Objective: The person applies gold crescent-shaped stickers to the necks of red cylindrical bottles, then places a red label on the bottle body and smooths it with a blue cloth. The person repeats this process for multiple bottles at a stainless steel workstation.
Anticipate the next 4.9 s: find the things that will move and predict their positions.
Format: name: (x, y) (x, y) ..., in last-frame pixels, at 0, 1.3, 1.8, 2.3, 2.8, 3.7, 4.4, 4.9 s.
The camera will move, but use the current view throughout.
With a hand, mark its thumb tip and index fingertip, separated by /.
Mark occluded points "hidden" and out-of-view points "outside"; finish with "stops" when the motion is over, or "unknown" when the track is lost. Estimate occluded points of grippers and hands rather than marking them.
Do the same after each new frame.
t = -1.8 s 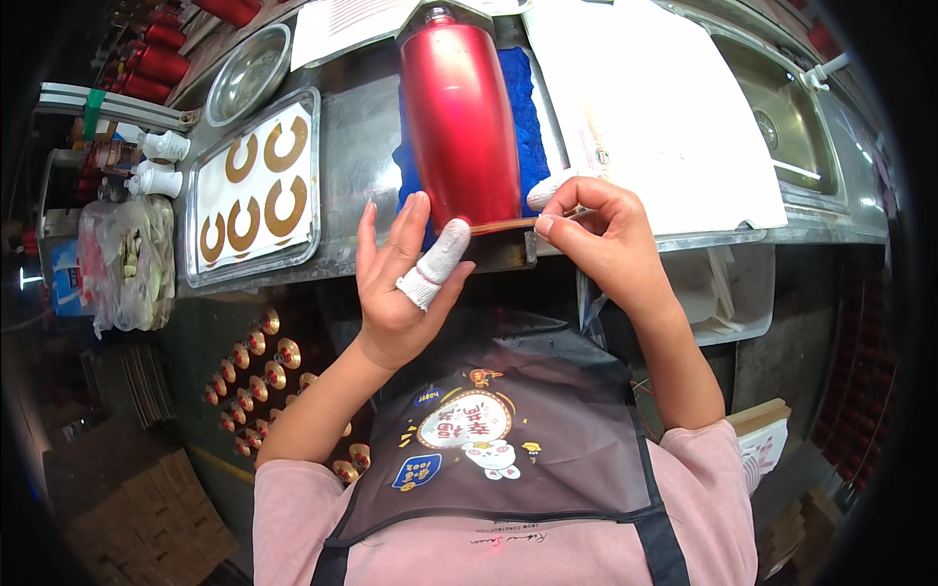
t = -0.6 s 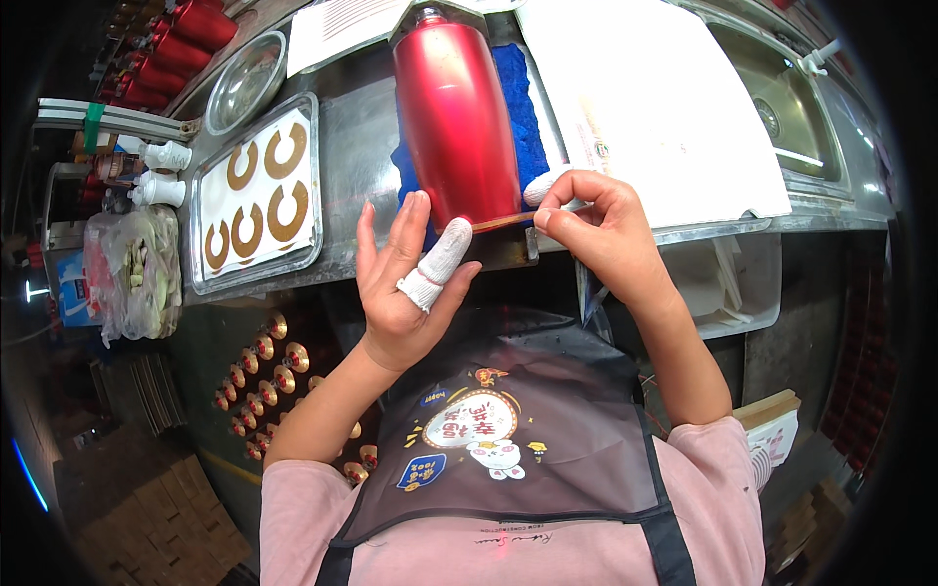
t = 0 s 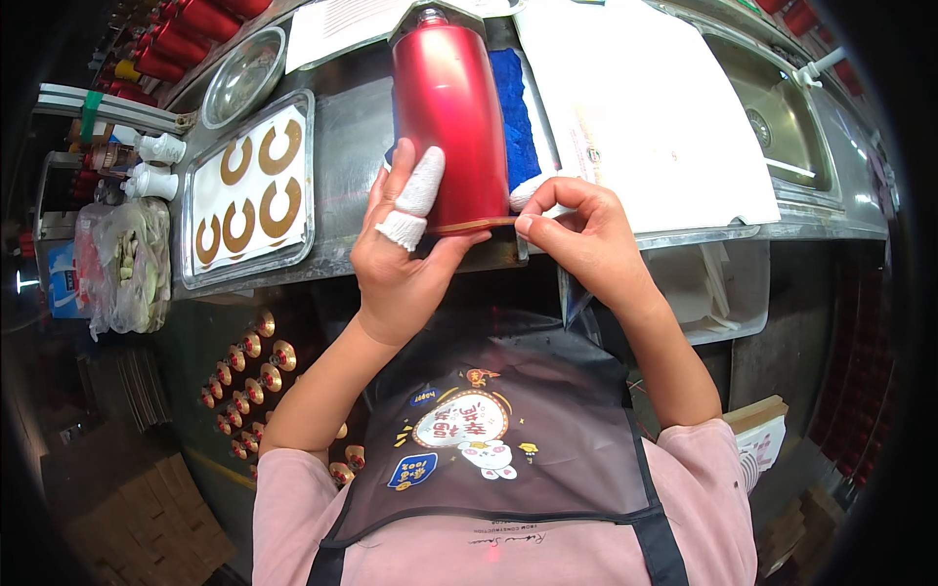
thin gold sticker strip: (473, 224) (468, 226) (480, 225) (489, 225) (499, 221) (479, 227) stops
left hand: (475, 232)/(438, 158) (465, 240)/(431, 175) (446, 265)/(438, 223) (446, 262)/(448, 225) (458, 254)/(478, 222) (444, 268)/(436, 226) (471, 232)/(464, 176) (445, 264)/(436, 225)
right hand: (520, 222)/(527, 225) (516, 224)/(525, 224) (534, 221)/(544, 224) (541, 224)/(550, 230) (532, 217)/(538, 221) (532, 224)/(540, 227) (514, 219)/(521, 222) (514, 220)/(521, 223)

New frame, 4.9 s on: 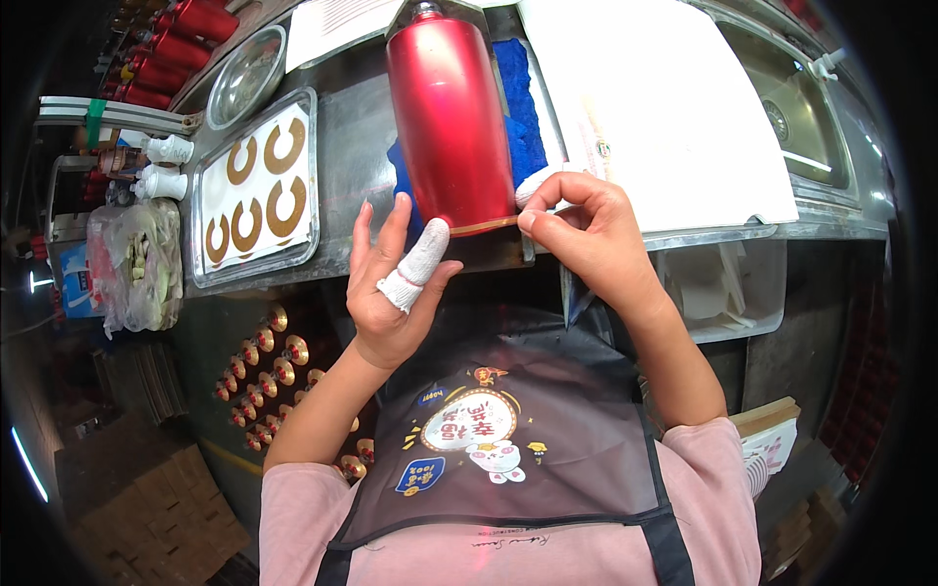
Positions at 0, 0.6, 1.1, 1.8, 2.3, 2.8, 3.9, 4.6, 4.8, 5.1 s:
thin gold sticker strip: (481, 227) (476, 227) (465, 229) (470, 234) (450, 238) (458, 238) (460, 232) (467, 223) stops
left hand: (453, 263)/(443, 224) (480, 236)/(494, 207) (439, 240)/(397, 165) (458, 231)/(405, 156) (434, 232)/(392, 160) (445, 235)/(398, 158) (448, 228)/(400, 151) (466, 219)/(404, 147) (484, 217)/(411, 142) (515, 219)/(415, 141)
right hand: (523, 218)/(530, 221) (521, 214)/(529, 218) (507, 229)/(516, 204) (486, 225)/(512, 190) (484, 235)/(505, 197) (482, 224)/(503, 191) (488, 220)/(509, 182) (485, 214)/(517, 176) (505, 211)/(524, 172) (521, 206)/(522, 165)

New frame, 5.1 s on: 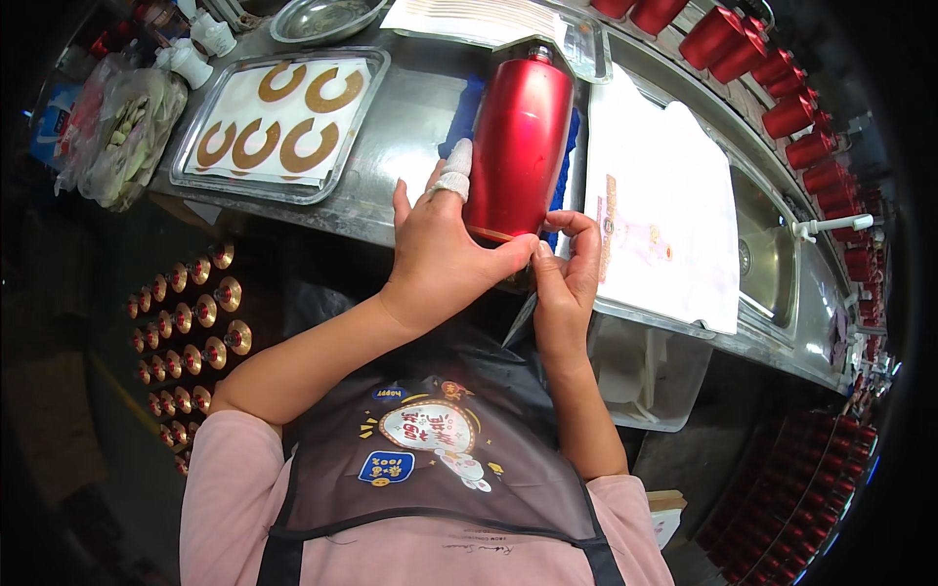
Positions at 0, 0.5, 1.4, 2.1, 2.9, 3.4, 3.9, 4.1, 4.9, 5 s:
thin gold sticker strip: (491, 234) (473, 231) (480, 233) (473, 227) (493, 236) (491, 241) (494, 240) (493, 236) (513, 246) (516, 247)
left hand: (528, 251)/(471, 149) (515, 235)/(464, 150) (470, 287)/(463, 217) (473, 269)/(506, 229) (494, 234)/(527, 159) (500, 254)/(479, 149) (513, 251)/(479, 139) (510, 244)/(484, 139) (520, 247)/(552, 183) (516, 242)/(537, 170)
right hand: (538, 243)/(552, 212) (529, 247)/(546, 217) (503, 235)/(542, 218) (533, 243)/(538, 215) (506, 293)/(511, 257) (515, 298)/(525, 262) (517, 309)/(521, 271) (524, 299)/(511, 260) (529, 305)/(532, 269) (523, 303)/(531, 269)

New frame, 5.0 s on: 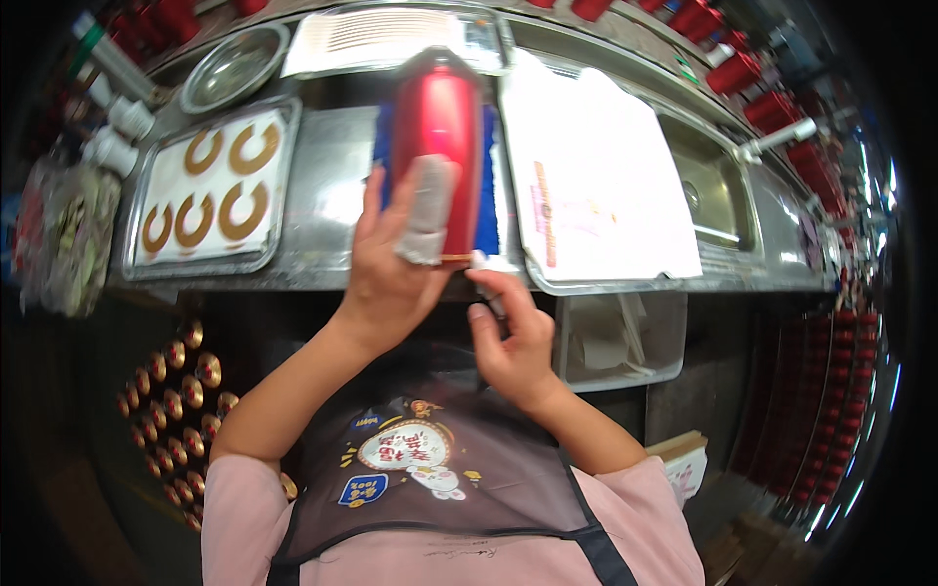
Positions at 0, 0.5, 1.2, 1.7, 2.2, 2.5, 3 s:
thin gold sticker strip: (456, 258) (431, 260) (434, 266) stops
red and gold decal label: (570, 215) (563, 214) (602, 154) (621, 147) (650, 151) (687, 188) (701, 192)
small blue squeegee: hidden hidden (641, 213) (663, 198) (694, 196) (705, 236) (728, 224)
left hand: (455, 253)/(455, 181) (437, 270)/(390, 177) (438, 275)/(390, 181) (438, 280)/(379, 181) (437, 277)/(388, 182) (437, 277)/(387, 176) (448, 280)/(392, 165)
right hand: (479, 308)/(476, 274) (547, 241)/(579, 217) (609, 172)/(627, 134) (640, 162)/(668, 154) (679, 164)/(685, 170) (697, 211)/(703, 214) (721, 186)/(719, 189)

